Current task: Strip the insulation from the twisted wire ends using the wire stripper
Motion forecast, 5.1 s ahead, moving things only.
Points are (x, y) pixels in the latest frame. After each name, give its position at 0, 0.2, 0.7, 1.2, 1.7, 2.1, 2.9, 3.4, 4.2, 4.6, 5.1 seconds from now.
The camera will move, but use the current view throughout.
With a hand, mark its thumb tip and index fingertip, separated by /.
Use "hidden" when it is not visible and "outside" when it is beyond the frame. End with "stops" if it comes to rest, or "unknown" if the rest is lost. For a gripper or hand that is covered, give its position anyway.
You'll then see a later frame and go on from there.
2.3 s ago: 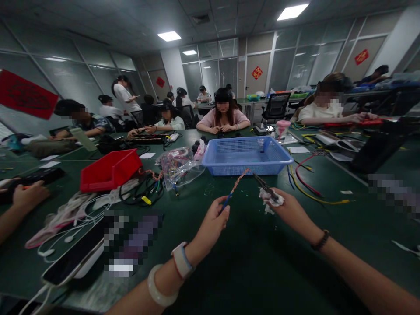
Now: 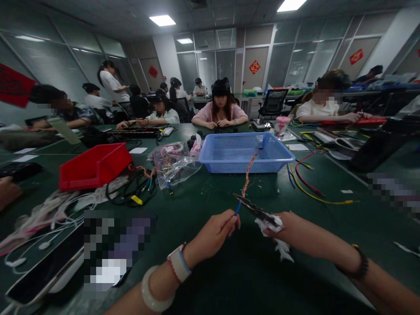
wire stripper with tissue-wrapped handles: (265, 217) (264, 226) (258, 227) (261, 227) (279, 198) (267, 207) (263, 208) stops
blue wire with twisted copper end: (242, 197) (242, 203) (240, 199) (226, 187) (245, 202) (253, 211) (251, 214) (250, 214) (250, 215) (249, 215) (241, 220)
left hand: (235, 216)/(239, 230) (234, 219)/(234, 230) (232, 214)/(236, 218) (222, 203)/(226, 211) (234, 217)/(240, 223) (237, 222)/(241, 230) (236, 219)/(241, 229) (236, 221)/(241, 231) (238, 224)/(243, 233) (239, 224)/(244, 234) (239, 224)/(247, 228)
right hand: (266, 233)/(271, 238) (269, 247)/(274, 255) (259, 243)/(258, 258) (261, 239)/(254, 258) (283, 204)/(274, 192) (281, 207)/(271, 188) (277, 210)/(267, 186) (269, 212)/(263, 194) (275, 207)/(268, 196) (272, 207)/(267, 200) (274, 206)/(268, 200)

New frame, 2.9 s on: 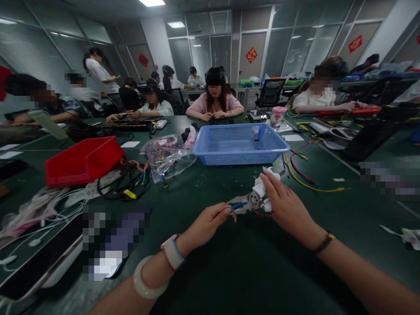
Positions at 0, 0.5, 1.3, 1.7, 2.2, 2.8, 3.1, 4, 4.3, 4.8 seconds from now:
blue wire with twisted copper end: (245, 204) (244, 204) (244, 205) (243, 205) (236, 210) (238, 213) (238, 213) (247, 207) stops
left hand: (230, 209)/(235, 219) (230, 211)/(236, 221) (233, 214)/(237, 223) (233, 215)/(238, 223) (233, 214)/(241, 218) (236, 219)/(242, 226) (237, 219)/(241, 227) (236, 219)/(241, 226) (235, 218)/(241, 227) (237, 219)/(245, 226)
right hand: (271, 199)/(261, 176) (264, 202)/(258, 184) (270, 196)/(262, 186) (266, 197)/(262, 190) (269, 196)/(262, 190) (271, 195)/(260, 183) stops

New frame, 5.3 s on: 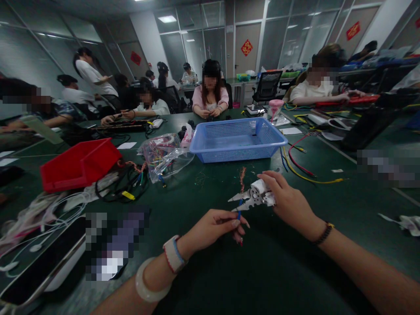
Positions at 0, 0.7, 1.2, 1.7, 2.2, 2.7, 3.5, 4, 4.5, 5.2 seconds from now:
blue wire with twisted copper end: (241, 203) (239, 205) (240, 207) (241, 208) (241, 217) (240, 218) (247, 209) (246, 208) (239, 210) (242, 208)
right hand: (274, 195)/(260, 177) (267, 202)/(252, 176) (266, 199)/(254, 180) (265, 193)/(258, 187) (271, 195)/(255, 179) (272, 190)/(261, 181) (269, 195)/(261, 181) (269, 196)/(260, 182) (268, 195)/(257, 184) (271, 203)/(261, 202)

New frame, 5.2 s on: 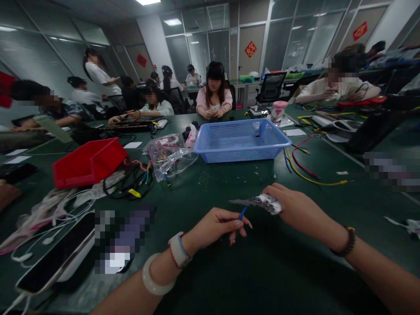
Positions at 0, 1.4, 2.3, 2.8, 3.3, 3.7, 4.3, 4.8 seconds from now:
wire stripper with tissue-wrapped handles: (263, 202) (264, 169) (260, 156) (266, 167) (258, 185) (257, 192) (258, 197) (259, 188)
blue wire with twisted copper end: (245, 207) (241, 196) (242, 195) (236, 194) (226, 189) (230, 194) (232, 192) (237, 191)
left hand: (244, 225)/(250, 226) (240, 215)/(245, 215) (240, 216)/(244, 217) (240, 211)/(243, 223) (234, 204)/(235, 211) (232, 206)/(234, 211) (232, 204)/(236, 207) (232, 207)/(237, 212)
right hand: (274, 203)/(264, 202) (271, 192)/(271, 191) (257, 158)/(253, 157) (261, 176)/(258, 170) (276, 192)/(262, 176) (273, 197)/(258, 183) (269, 200)/(259, 193) (273, 191)/(262, 180)

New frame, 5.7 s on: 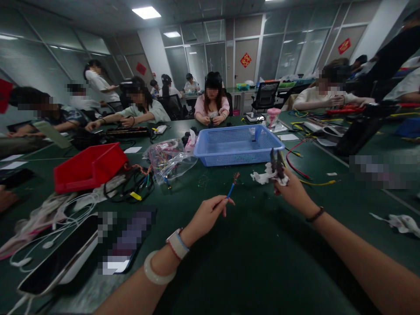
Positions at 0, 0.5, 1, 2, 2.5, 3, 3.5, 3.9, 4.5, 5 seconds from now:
wire stripper with tissue-wrapped handles: (278, 171) (256, 190) (247, 199) (251, 202) (249, 201) (252, 197) (252, 203) (250, 204) (250, 203) (258, 195)
blue wire with twisted copper end: (234, 184) (221, 178) (228, 180) (228, 178) (232, 180) (237, 184) (224, 178) (224, 177) (238, 186) (232, 181)
left hand: (227, 201)/(234, 203) (235, 210)/(230, 194) (234, 209)/(231, 218) (240, 218)/(236, 197) (239, 216)/(238, 212) (234, 215)/(237, 222) (235, 214)/(232, 203) (232, 217)/(231, 208) (243, 223)/(242, 221) (230, 206)/(236, 211)
right hand: (271, 179)/(268, 169) (247, 200)/(242, 193) (238, 215)/(236, 206) (240, 213)/(235, 202) (238, 215)/(232, 203) (240, 211)/(239, 208) (241, 215)/(230, 203) (239, 218)/(232, 211) (241, 216)/(237, 207) (247, 204)/(247, 204)

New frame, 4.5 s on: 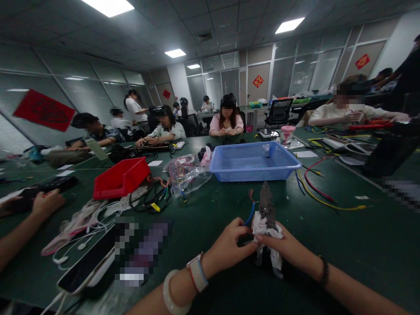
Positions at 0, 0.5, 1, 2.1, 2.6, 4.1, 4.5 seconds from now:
wire stripper with tissue-wrapped handles: (266, 223) (275, 215) (275, 214) (273, 217) (269, 222) (281, 205) (278, 206)
blue wire with twisted copper end: (253, 204) (247, 199) (248, 200) (257, 209) (256, 205) (255, 206) (260, 213)
left hand: (259, 245)/(258, 243) (246, 225)/(251, 231) (253, 232)/(253, 232) (257, 245)/(258, 256) (256, 250)/(262, 244) (247, 224)/(252, 226) (251, 230)/(254, 231)
right hand: (257, 237)/(253, 226) (263, 224)/(263, 225) (264, 221)/(261, 218) (264, 219)/(257, 217) (259, 224)/(253, 225) (289, 206)/(282, 197) (288, 207)/(278, 197)

